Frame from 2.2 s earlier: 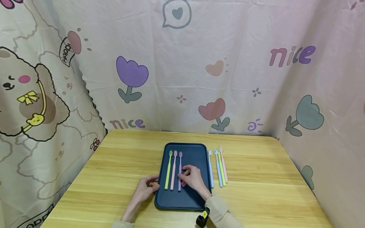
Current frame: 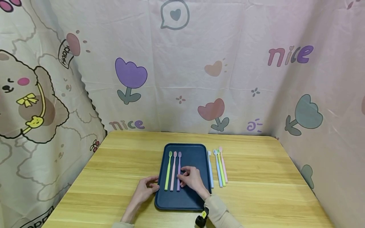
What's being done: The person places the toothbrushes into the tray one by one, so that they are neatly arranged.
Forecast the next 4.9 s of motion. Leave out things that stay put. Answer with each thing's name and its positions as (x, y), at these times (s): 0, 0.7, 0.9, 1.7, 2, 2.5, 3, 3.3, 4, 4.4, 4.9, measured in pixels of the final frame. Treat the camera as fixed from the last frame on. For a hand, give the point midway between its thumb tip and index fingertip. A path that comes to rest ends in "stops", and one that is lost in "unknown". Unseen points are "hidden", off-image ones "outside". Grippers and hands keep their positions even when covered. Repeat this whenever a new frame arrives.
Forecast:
right hand: (175, 174) (207, 166) (223, 165) (223, 167) (223, 168) (224, 168) stops

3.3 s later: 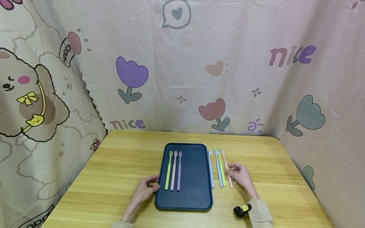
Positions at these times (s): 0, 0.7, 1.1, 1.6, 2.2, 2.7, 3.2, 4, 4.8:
pink toothbrush: (227, 168) (228, 169) (229, 168) (229, 167) (218, 167) (202, 169) (192, 169) (186, 171) (185, 172)
right hand: (225, 170) (226, 172) (226, 172) (226, 170) (214, 170) (197, 171) (187, 172) (182, 173) (180, 174)

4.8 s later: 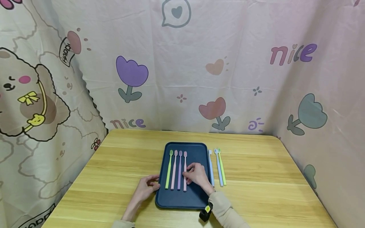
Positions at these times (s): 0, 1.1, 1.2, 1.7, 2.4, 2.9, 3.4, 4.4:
right hand: (180, 173) (180, 173) (180, 173) (180, 174) (181, 173) (189, 169) (221, 165) (222, 168)

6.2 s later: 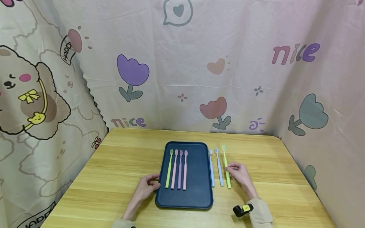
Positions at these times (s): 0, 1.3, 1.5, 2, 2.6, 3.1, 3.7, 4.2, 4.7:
lime green toothbrush: (226, 167) (209, 166) (204, 167) (195, 170) (192, 170) stops
right hand: (223, 170) (205, 169) (200, 170) (191, 173) (188, 173) stops

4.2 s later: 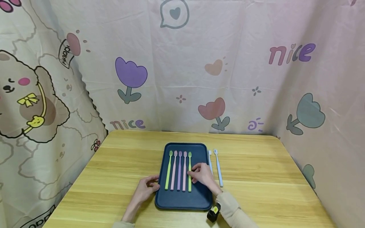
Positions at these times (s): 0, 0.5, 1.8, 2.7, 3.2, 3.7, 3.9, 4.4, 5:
right hand: (186, 174) (186, 175) (186, 175) (213, 167) (218, 169) (217, 170) (218, 172) stops

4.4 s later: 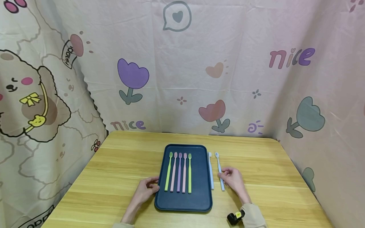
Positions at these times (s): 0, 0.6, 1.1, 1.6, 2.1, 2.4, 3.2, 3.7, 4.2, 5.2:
light blue toothbrush: (220, 171) (221, 171) (222, 171) (223, 169) (222, 167) (220, 166) (205, 171) (201, 172) (198, 172) (196, 173)
right hand: (217, 175) (219, 175) (219, 175) (220, 173) (220, 171) (217, 171) (202, 176) (198, 177) (194, 178) (192, 179)

